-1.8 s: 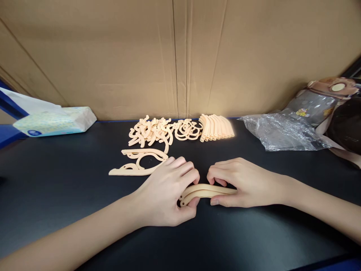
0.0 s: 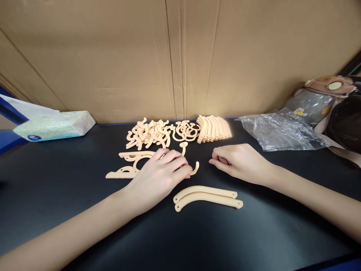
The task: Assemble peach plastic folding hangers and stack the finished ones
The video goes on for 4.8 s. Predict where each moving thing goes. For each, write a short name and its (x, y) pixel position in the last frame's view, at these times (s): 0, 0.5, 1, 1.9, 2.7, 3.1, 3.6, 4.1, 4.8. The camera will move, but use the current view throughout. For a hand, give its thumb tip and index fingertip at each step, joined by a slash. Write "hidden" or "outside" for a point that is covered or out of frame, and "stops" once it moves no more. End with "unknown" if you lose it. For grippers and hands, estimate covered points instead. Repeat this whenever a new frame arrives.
peach plastic hanger hook: (185, 160) (184, 163) (183, 164) (182, 166) (182, 167) (179, 170) stops
small peach hanger clip: hidden hidden hidden hidden hidden hidden hidden (133, 134) (189, 153)
left hand: (188, 172)/(188, 174) (187, 177)/(190, 177) (188, 177)/(191, 177) (188, 177)/(191, 176) (188, 177)/(189, 175) (157, 143)/(149, 147) (147, 145)/(130, 155) (139, 134)/(133, 141) (172, 170)/(163, 173)
right hand: (212, 160)/(224, 165) (211, 162)/(218, 165) (210, 162)/(218, 165) (210, 162)/(218, 165) (209, 162)/(218, 166) (209, 162)/(218, 165) (210, 162)/(217, 166) (210, 162)/(217, 167) (210, 161)/(205, 141)

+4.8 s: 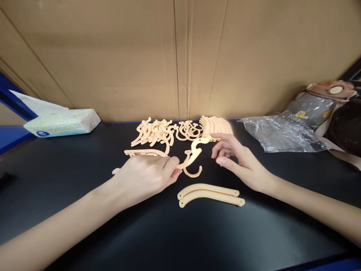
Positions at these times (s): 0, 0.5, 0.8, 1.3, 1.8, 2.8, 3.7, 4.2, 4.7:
small peach hanger clip: (195, 151) (194, 162) (195, 162) (209, 152) (218, 152) (215, 155) stops
small peach hanger clip: hidden hidden hidden hidden (173, 139) (202, 151) (222, 159) (222, 154) (219, 157)
left hand: (179, 166)/(169, 169) (177, 174)/(173, 176) (178, 171)/(172, 174) (174, 153)/(167, 151) (174, 145)/(165, 153) (198, 165)/(188, 177) (186, 147)/(183, 140) (180, 149)/(177, 140) (179, 178)/(184, 162)
right hand: (215, 158)/(210, 139) (214, 158)/(208, 151) (210, 160)/(205, 156) (225, 147)/(225, 149) (234, 150)/(235, 153) (227, 150)/(218, 133) (231, 147)/(228, 149) (232, 147)/(231, 150) (229, 148)/(226, 150)

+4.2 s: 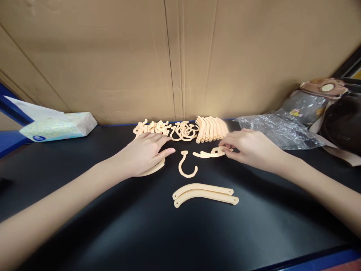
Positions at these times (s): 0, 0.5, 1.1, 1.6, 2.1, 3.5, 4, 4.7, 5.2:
peach plastic hanger hook: (180, 166) (180, 166) (180, 166) (180, 166) (180, 166) (176, 167) (187, 178) (184, 174) (184, 170)
small peach hanger clip: (214, 154) (211, 157) (209, 158) (199, 159) stops
left hand: (173, 150)/(171, 141) (171, 179)/(177, 163) (170, 184)/(178, 171) (170, 185)/(178, 175) (169, 183)/(179, 179) (173, 182)/(180, 179) (180, 200)/(187, 197) (179, 196)/(178, 196) (175, 192)/(175, 194)
right hand: (225, 147)/(225, 149) (222, 148)/(220, 150) (217, 150)/(218, 151) (221, 141)/(221, 143) (212, 159)/(208, 159) (205, 169)/(200, 167) (204, 170)/(189, 161) (200, 179)/(196, 173) (201, 183)/(196, 173)

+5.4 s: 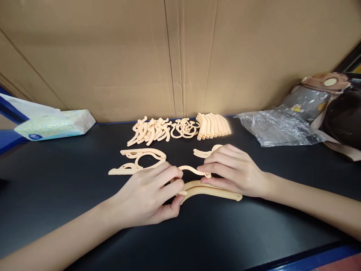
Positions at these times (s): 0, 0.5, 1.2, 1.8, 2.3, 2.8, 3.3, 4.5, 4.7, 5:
peach plastic hanger arm: (209, 190) (209, 190) (209, 190) (209, 190) (209, 190) (222, 213) (172, 213) (165, 188) (166, 189) (175, 191)
peach plastic hanger hook: (186, 168) (185, 166) (188, 156) (196, 151) (201, 148) (199, 151) (199, 151) (202, 151) (200, 151) (199, 152)
left hand: (179, 190)/(178, 192) (178, 187)/(177, 196) (174, 175)/(183, 172) (178, 178)/(190, 165) (188, 202)/(185, 199) (190, 203)/(189, 200) (177, 166)/(181, 171) (174, 183)/(176, 181) (176, 184)/(168, 196) (184, 190)/(183, 191)
right hand: (204, 182)/(201, 171) (202, 189)/(203, 178) (203, 185)/(210, 174) (206, 170)/(201, 170) (205, 170)/(201, 167) (204, 173)/(199, 171) (204, 175)/(199, 173) (206, 187)/(195, 169) (206, 201)/(190, 169) (207, 188)/(188, 168)

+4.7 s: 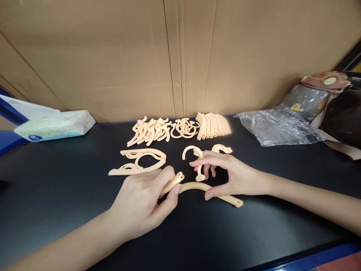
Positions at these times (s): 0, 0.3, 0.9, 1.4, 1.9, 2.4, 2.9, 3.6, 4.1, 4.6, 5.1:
peach plastic hanger arm: (165, 189) (175, 191) (180, 182) (185, 178) (188, 178) (190, 179) (192, 179) stops
peach plastic hanger hook: (199, 151) (199, 152) (202, 152) (211, 153) (211, 152) (204, 149) (204, 148) (206, 149) (208, 149) stops
left hand: (175, 184)/(167, 196) (184, 190)/(183, 191) (185, 182)/(184, 187) (187, 182)/(187, 187) (188, 182)/(192, 184) (188, 184)/(193, 184) (189, 184)/(193, 181) stops
right hand: (206, 201)/(189, 169) (207, 188)/(187, 168) (203, 176)/(195, 171) (207, 168)/(201, 160) (208, 165)/(203, 162) (205, 165)/(200, 164) (205, 164)/(202, 164) (204, 166)/(202, 167) (203, 164)/(204, 167) stops

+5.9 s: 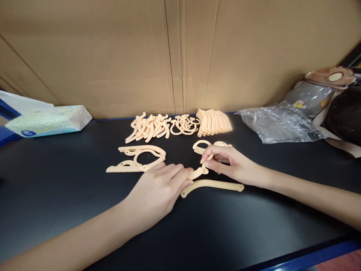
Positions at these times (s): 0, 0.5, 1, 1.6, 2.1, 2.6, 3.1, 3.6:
peach plastic hanger arm: (192, 175) (188, 178) (172, 191) (160, 197) (159, 199) (161, 202) (161, 206) (162, 207)
peach plastic hanger arm: (213, 183) (213, 183) (209, 185) (200, 182) (204, 184) (203, 185) (203, 188) (201, 191)
peach plastic hanger hook: (210, 148) (211, 149) (195, 146) (188, 149) (185, 153) (193, 158) stops
left hand: (190, 179)/(191, 178) (193, 179)/(192, 181) (193, 172)/(190, 180) (188, 170)/(189, 168) (187, 167)/(182, 182) (191, 171)/(193, 184) (195, 178)/(195, 187) (199, 180)/(192, 190)
right hand: (204, 163)/(205, 166) (203, 173)/(201, 174) (205, 192)/(200, 177) (206, 177)/(202, 181) (200, 189)/(211, 187) (200, 190)/(204, 183) (200, 192)/(208, 185) (199, 198)/(209, 189)

